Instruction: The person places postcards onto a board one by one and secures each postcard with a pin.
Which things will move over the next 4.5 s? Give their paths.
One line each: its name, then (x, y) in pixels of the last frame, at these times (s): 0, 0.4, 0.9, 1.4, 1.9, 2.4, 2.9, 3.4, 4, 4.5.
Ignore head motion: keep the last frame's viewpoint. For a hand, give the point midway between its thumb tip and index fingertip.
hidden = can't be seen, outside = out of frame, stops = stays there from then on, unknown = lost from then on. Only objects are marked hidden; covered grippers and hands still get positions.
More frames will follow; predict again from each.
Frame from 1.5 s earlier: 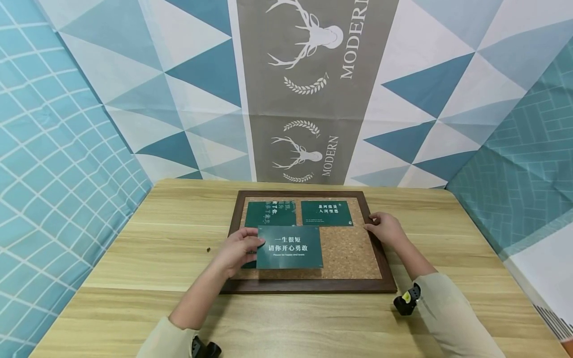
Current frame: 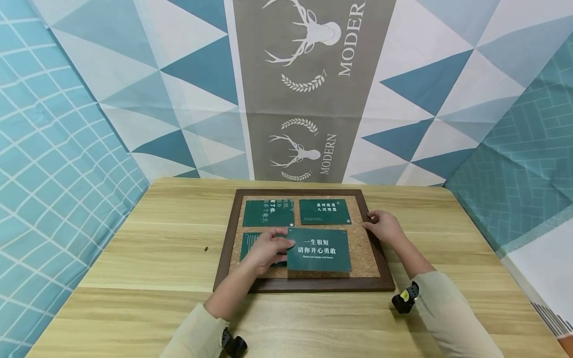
green postcard with white text 一生很短 请你开心勇敢: (319, 250) (326, 250) (330, 250) stops
left hand: (286, 238) (294, 239) (300, 241) stops

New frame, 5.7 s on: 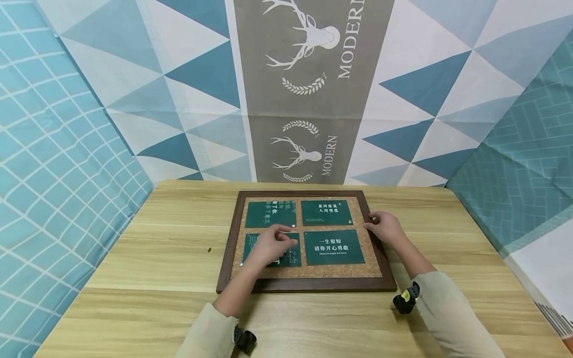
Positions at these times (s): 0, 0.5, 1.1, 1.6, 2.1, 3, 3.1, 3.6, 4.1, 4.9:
left hand: (288, 237) (278, 233) (267, 231) (255, 232) (241, 233) (222, 237) (219, 238) (206, 237) (196, 246) (201, 253)

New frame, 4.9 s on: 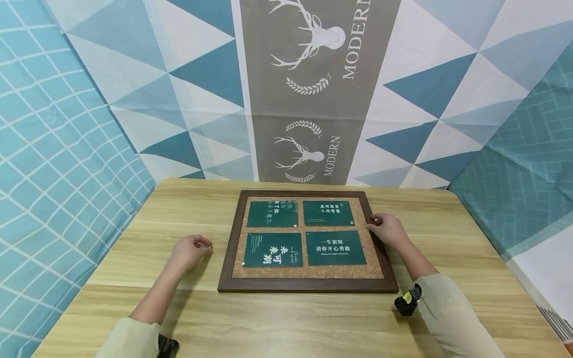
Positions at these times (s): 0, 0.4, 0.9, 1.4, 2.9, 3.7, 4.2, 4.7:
small metal pushpin: (211, 248) (211, 247) hidden hidden (216, 234) (222, 234) (224, 235) (228, 234)
left hand: (203, 251) (203, 252) (203, 249) (202, 246) (208, 237) (214, 235) (217, 236) (220, 235)
right hand: (366, 222) (366, 222) (366, 222) (366, 221) (365, 223) (363, 225) (357, 227) (351, 230)

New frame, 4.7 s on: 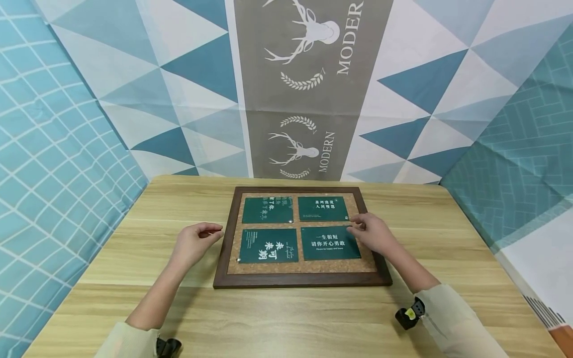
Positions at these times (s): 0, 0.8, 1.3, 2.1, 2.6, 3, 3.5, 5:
small metal pushpin: (223, 231) (238, 231) (253, 231) (277, 230) (287, 231) (295, 236) (303, 245) hidden
left hand: (215, 232) (230, 234) (247, 235) (271, 233) (281, 234) (289, 238) (299, 248) (304, 255)
right hand: (346, 226) (332, 236) (329, 241) (330, 245) stops

